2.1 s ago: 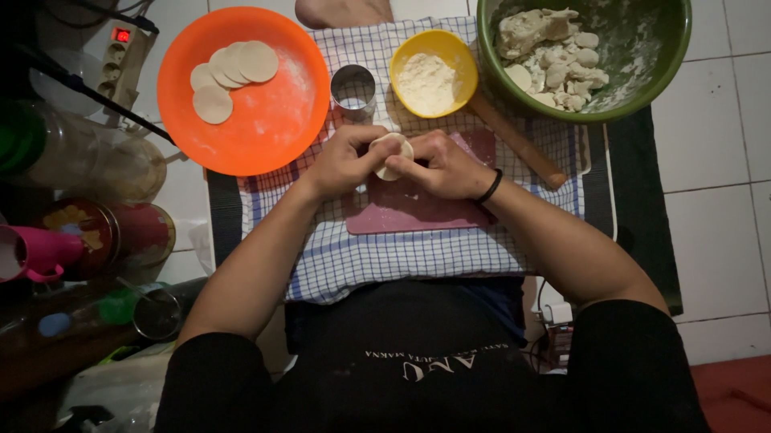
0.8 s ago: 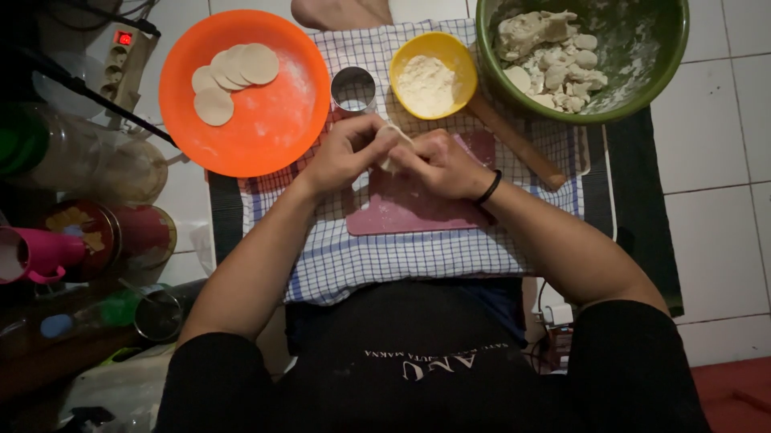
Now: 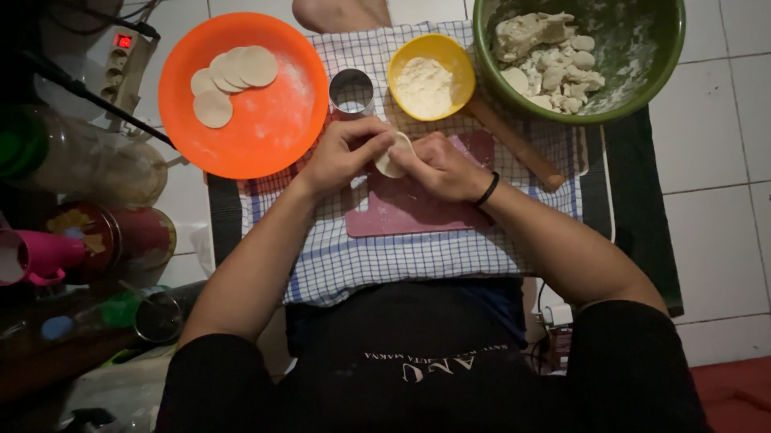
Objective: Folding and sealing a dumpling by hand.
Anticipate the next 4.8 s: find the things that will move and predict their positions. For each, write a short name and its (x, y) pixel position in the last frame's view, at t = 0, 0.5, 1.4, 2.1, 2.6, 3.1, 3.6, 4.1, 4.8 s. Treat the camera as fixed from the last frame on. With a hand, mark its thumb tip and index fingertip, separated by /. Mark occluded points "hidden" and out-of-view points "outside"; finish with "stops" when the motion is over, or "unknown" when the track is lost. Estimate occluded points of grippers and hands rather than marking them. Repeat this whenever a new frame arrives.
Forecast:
round dough wrapper: (394, 155) (397, 150) (392, 140) (399, 137) (398, 142) stops
left hand: (395, 135)/(402, 138) (394, 140)/(401, 128) (388, 130)/(396, 106) (387, 131)/(394, 106) (391, 134)/(396, 109) (393, 133)/(399, 133) (391, 131)/(398, 127) stops
right hand: (393, 155)/(420, 184) (394, 152)/(413, 181) (398, 143)/(413, 175) (403, 139)/(420, 175) (401, 134)/(418, 171) (389, 148)/(416, 176) (392, 147)/(417, 177) (391, 148)/(416, 173) (393, 141)/(419, 174)

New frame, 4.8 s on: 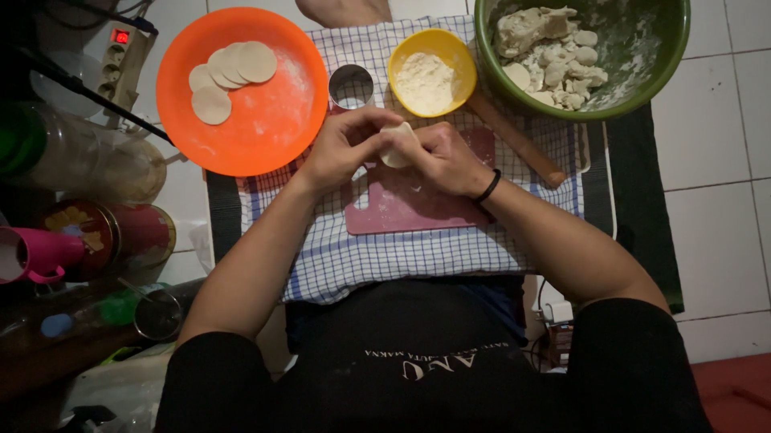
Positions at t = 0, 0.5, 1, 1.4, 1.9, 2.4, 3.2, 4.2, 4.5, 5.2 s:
round dough wrapper: (398, 144) (394, 149) (398, 144) (398, 135) (394, 143) (391, 140) (392, 152) (392, 146) (384, 139) (383, 136)
left hand: (392, 139)/(397, 120) (394, 130)/(400, 118) (393, 132)/(399, 118) (389, 130)/(393, 105) (389, 129)/(395, 107) (385, 126)/(391, 108) (394, 128)/(400, 120) (398, 144)/(393, 141) (385, 132)/(382, 133) (387, 129)/(383, 127)
right hand: (392, 138)/(419, 171) (396, 132)/(422, 169) (393, 139)/(422, 173) (405, 126)/(417, 163) (401, 130)/(418, 167) (396, 136)/(412, 169) (389, 157)/(411, 179) (385, 166)/(402, 176) (385, 163)/(398, 174) (389, 151)/(404, 167)

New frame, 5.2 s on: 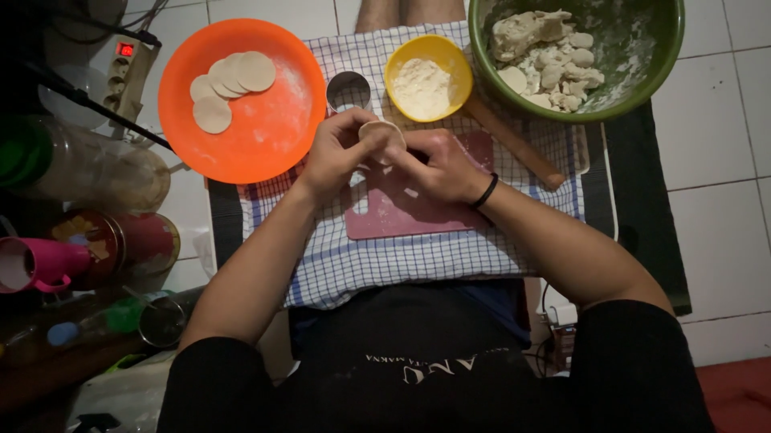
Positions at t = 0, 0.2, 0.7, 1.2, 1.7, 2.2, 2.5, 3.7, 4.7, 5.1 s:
left hand: (386, 133)/(382, 130) (389, 136)/(388, 138) (390, 145)/(380, 152) (394, 148)/(386, 144) (388, 132)/(385, 144) (394, 136)/(391, 142) (386, 128)/(386, 138) (384, 136)/(380, 131) (388, 135)/(388, 133) (391, 140)/(386, 144)
right hand: (388, 155)/(403, 170) (390, 154)/(409, 170) (386, 163)/(404, 177) (380, 172)/(403, 183) (392, 152)/(407, 169) (387, 160)/(405, 171) (387, 165)/(401, 173) (384, 164)/(401, 176) (391, 150)/(404, 166) (380, 166)/(397, 177)

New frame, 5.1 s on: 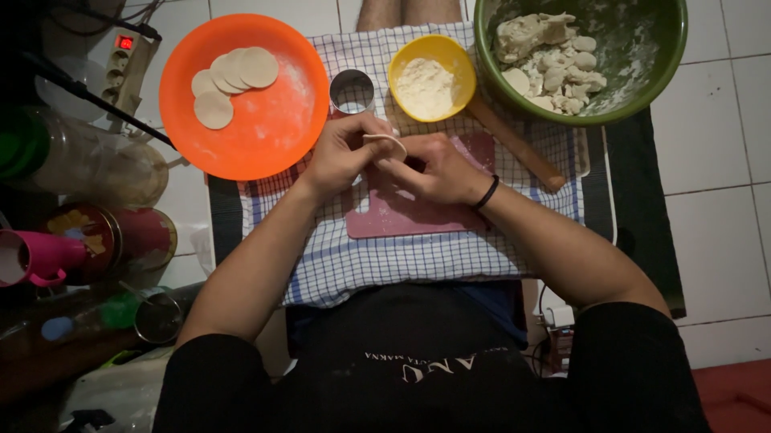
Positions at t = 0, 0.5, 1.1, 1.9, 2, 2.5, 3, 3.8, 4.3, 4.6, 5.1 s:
round dough wrapper: (385, 148) (387, 143) (383, 146) (390, 134) (390, 133) (390, 139) (396, 143) stops
left hand: (393, 139)/(388, 143) (392, 136)/(386, 142) (397, 143)/(390, 142) (389, 131)/(389, 140) (388, 129)/(389, 139) (384, 121)/(399, 131) (382, 125)/(400, 131) (384, 127)/(398, 138) (384, 130)/(381, 154) (383, 123)/(381, 155) (382, 122)/(395, 127)

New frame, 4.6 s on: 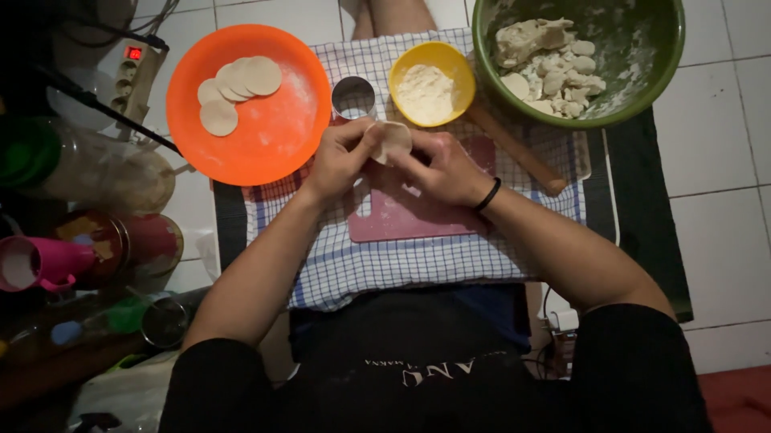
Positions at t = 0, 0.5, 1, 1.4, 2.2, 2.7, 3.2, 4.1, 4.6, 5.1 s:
left hand: (383, 126)/(381, 157) (382, 125)/(395, 130) (391, 136)/(393, 140) (382, 129)/(384, 134) (388, 134)/(390, 139) (388, 130)/(393, 137) (388, 132)/(396, 140) (390, 135)/(397, 140) (385, 127)/(394, 132) (376, 117)/(386, 125)
right hand: (386, 157)/(405, 171) (388, 159)/(405, 167) (388, 158)/(408, 170) (393, 151)/(414, 171) (390, 162)/(412, 179) (389, 161)/(410, 176) (391, 159)/(408, 173) (389, 159)/(412, 176) (381, 189)/(400, 174) (390, 168)/(391, 127)

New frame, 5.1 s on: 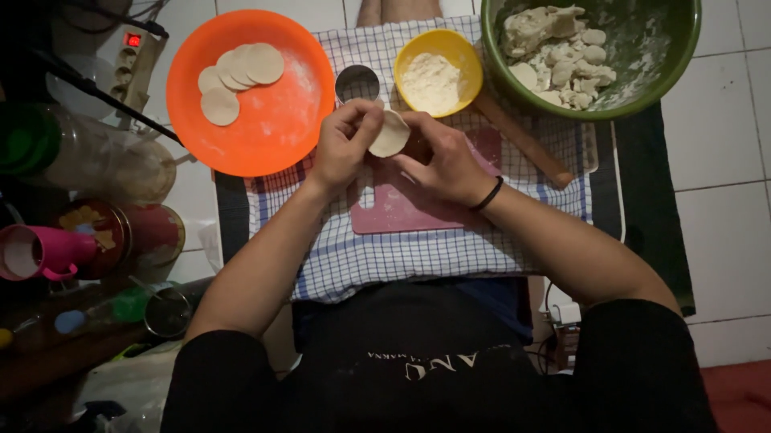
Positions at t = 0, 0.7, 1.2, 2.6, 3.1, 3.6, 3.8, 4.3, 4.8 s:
round dough wrapper: (388, 133) (386, 149) (384, 154) (386, 145) (381, 132) (378, 118) (380, 121) (336, 121) (263, 96)
left hand: (377, 108)/(388, 116) (393, 130)/(397, 131) (395, 138)/(398, 140) (386, 123)/(391, 130) (388, 118)/(393, 119) (396, 114)/(396, 115) (394, 112)/(394, 108) (346, 102)/(351, 113) (271, 74)/(273, 93)
right hand: (392, 161)/(393, 118) (393, 148)/(402, 161) (398, 151)/(411, 171) (389, 148)/(410, 169) (386, 130)/(406, 153) (385, 124)/(395, 133) (387, 125)/(397, 144) (339, 123)/(354, 143) (256, 91)/(278, 113)

